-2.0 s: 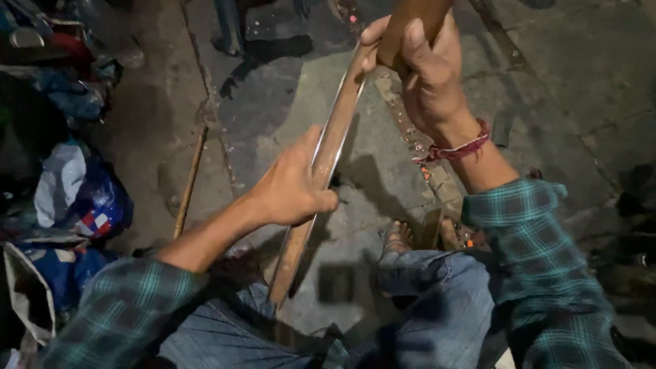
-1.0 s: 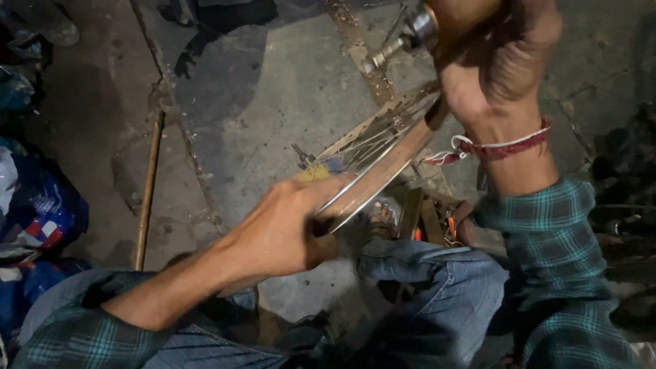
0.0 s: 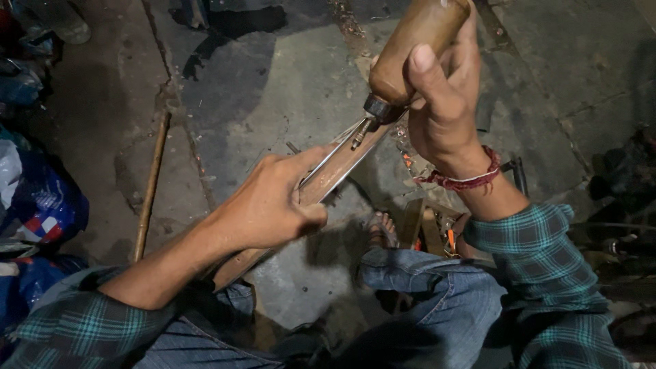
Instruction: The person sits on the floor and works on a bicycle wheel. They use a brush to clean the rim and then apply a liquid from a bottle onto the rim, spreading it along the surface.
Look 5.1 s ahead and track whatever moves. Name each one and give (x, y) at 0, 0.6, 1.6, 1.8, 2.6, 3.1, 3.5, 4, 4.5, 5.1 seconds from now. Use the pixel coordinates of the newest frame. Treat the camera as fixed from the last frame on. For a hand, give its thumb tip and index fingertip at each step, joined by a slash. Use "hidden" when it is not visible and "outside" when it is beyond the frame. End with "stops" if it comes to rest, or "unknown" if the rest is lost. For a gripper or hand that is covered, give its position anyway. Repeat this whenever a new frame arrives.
spoked bicycle wheel with rusty rim: (328, 176) (329, 177) (330, 180) (331, 180) (330, 179) (333, 181) (335, 181) (334, 179) (341, 175) (331, 180)
brown squeeze bottle with metal nozzle: (413, 49) (410, 55) (409, 64) (410, 64) (410, 62) (413, 68) (415, 67) (415, 63) (443, 38) (428, 52)
left hand: (318, 212)/(341, 151) (316, 213)/(340, 152) (316, 218)/(334, 159) (320, 217)/(341, 157) (315, 218)/(337, 159) (319, 220)/(338, 157) (322, 219)/(342, 159) (320, 218)/(342, 158) (319, 232)/(317, 155) (289, 238)/(296, 184)
right hand: (419, 56)/(429, 6) (413, 67)/(428, 1) (410, 82)/(432, 13) (412, 83)/(429, 16) (415, 79)/(430, 14) (412, 86)/(432, 18) (417, 87)/(438, 13) (419, 84)/(439, 11) (471, 30)/(457, 13) (449, 53)/(448, 9)

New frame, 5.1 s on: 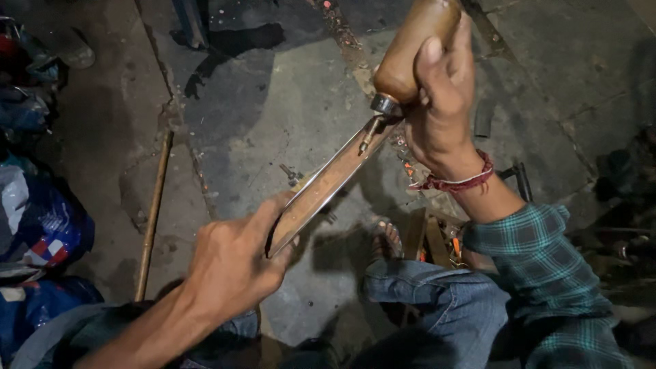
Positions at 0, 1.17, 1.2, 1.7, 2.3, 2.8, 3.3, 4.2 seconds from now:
spoked bicycle wheel with rusty rim: (326, 184) (326, 193) (326, 192) (327, 192) (327, 194) (323, 200) (324, 202) (324, 186)
brown squeeze bottle with metal nozzle: (415, 49) (411, 58) (411, 57) (414, 56) (417, 61) (393, 80) (390, 86) (411, 56)
left hand: (286, 245)/(291, 190) (291, 251)/(292, 199) (290, 251)/(292, 198) (286, 249)/(291, 196) (282, 249)/(293, 197) (292, 256)/(299, 197) (291, 254)/(302, 198) (320, 249)/(304, 155)
right hand: (434, 48)/(433, 6) (422, 66)/(433, 8) (422, 66)/(432, 8) (426, 66)/(433, 11) (429, 63)/(437, 21) (394, 105)/(417, 32) (390, 112)/(412, 36) (427, 56)/(431, 16)

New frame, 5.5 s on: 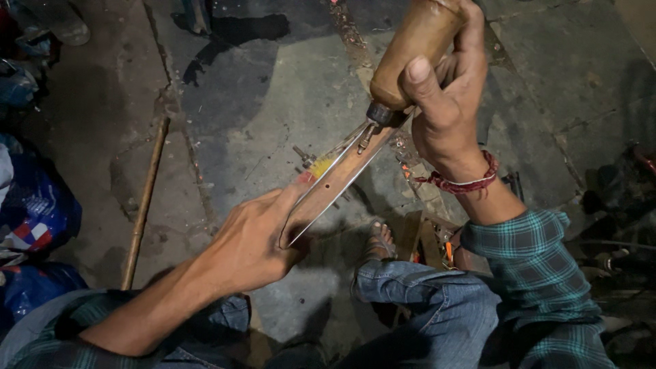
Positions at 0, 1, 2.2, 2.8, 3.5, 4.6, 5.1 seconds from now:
spoked bicycle wheel with rusty rim: (333, 181) (347, 168) (333, 178) (332, 179) (332, 180) (324, 187) (325, 186)
brown squeeze bottle with metal nozzle: (414, 51) (462, 17) (435, 49) (429, 51) (436, 46) (397, 72) (400, 70)
left hand: (301, 244)/(309, 183) (286, 236)/(289, 177) (285, 235)/(288, 185) (287, 237)/(286, 185) (289, 235)/(289, 184) (291, 227)/(293, 178) (293, 226)/(294, 181)
right hand: (417, 67)/(443, 3) outside (444, 57)/outside (432, 62)/outside (448, 54)/(464, 1) (391, 94)/(428, 19) (390, 90)/(427, 21)

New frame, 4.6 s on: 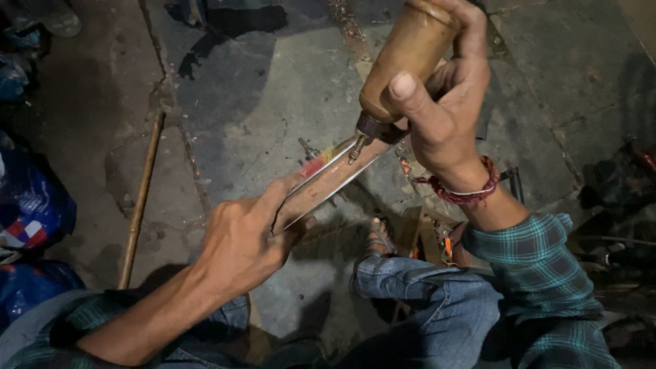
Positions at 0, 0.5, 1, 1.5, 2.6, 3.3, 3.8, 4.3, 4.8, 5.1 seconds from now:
spoked bicycle wheel with rusty rim: (330, 179) (330, 179) (345, 166) (336, 172) (334, 178) (333, 176) (328, 182) stops
brown squeeze bottle with metal nozzle: (407, 62) (410, 59) (464, 24) (452, 39) (445, 31) (446, 28) (430, 45) (422, 50) (423, 48) (444, 36)
left hand: (296, 220)/(299, 170) (299, 219)/(300, 173) (286, 241)/(291, 165) (279, 238)/(289, 182) (271, 250)/(280, 201) (267, 246)/(280, 198) (280, 233)/(282, 200) (278, 233)/(280, 207) (276, 234)/(278, 208) (275, 237)/(279, 200)
right hand: (402, 84)/(439, 8) (401, 80)/(438, 10) (487, 9)/outside (478, 29)/outside (461, 37)/outside (462, 36)/outside (443, 56)/(451, 6) (427, 63)/(448, 4) (432, 65)/(447, 7) (466, 38)/(463, 3)

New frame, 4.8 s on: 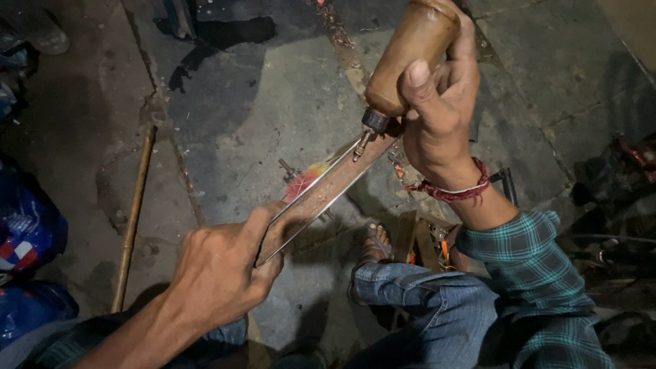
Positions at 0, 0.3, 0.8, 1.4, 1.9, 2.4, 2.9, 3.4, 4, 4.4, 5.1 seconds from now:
spoked bicycle wheel with rusty rim: (322, 192) (324, 190) (332, 188) (334, 197) (335, 198) (335, 198) (334, 198) (332, 199) (331, 199) stops
brown squeeze bottle with metal nozzle: (411, 57) (431, 44) (452, 38) (427, 67) (420, 75) (421, 75) (420, 75) (427, 69) (418, 75) (416, 77) (408, 89)
left hand: (274, 246)/(275, 220) (273, 249)/(275, 212) (274, 254)/(293, 200) (276, 267)/(302, 210) (288, 271)/(304, 213) (290, 271)/(302, 220) (287, 271)/(300, 217) (282, 267)/(307, 209) (273, 270)/(304, 210) (278, 270)/(301, 213) (304, 257)/(314, 196)
right hand: (421, 75)/(433, 16) (453, 46)/(448, 10) (478, 34)/(468, 9) (438, 75)/(453, 17) (421, 91)/(441, 26) (425, 92)/(445, 27) (426, 90)/(446, 28) (440, 82)/(450, 15) (422, 94)/(445, 23) (418, 94)/(438, 27) (413, 103)/(435, 39)

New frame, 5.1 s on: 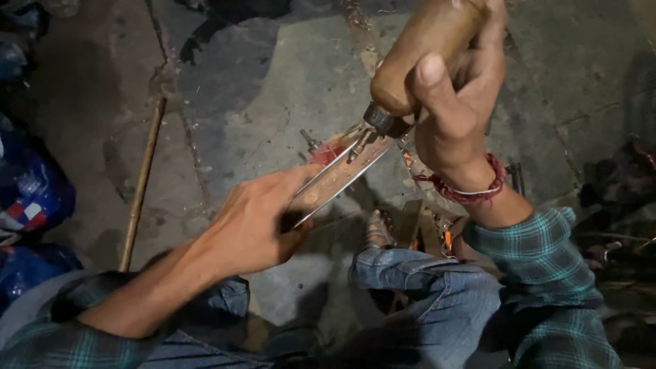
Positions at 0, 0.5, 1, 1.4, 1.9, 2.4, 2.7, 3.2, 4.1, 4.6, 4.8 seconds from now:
spoked bicycle wheel with rusty rim: (336, 176) (339, 177) (338, 176) (340, 175) (368, 150) (348, 164) (345, 165) (345, 163) (345, 171) (347, 178) (349, 179)
brown squeeze bottle with metal nozzle: (426, 54) (420, 66) (421, 63) (434, 53) (496, 7) (468, 39) (461, 40) (460, 37) (460, 49) (469, 46) (475, 39)
left hand: (307, 228)/(320, 167) (312, 223)/(331, 165) (305, 230)/(329, 166) (308, 229)/(328, 165) (295, 225)/(304, 177) (291, 227)/(302, 174) (287, 221)/(300, 177) (285, 228)/(301, 170) (315, 235)/(328, 168) (326, 242)/(347, 186) (323, 242)/(354, 189)
right hand: (432, 67)/(459, 2) (415, 83)/(454, 3) (421, 84)/outside (440, 64)/(463, 0) (530, 1)/outside (484, 44)/outside (468, 51)/outside (467, 46)/outside (476, 53)/(481, 22) (490, 51)/(479, 31) (497, 46)/(487, 25)

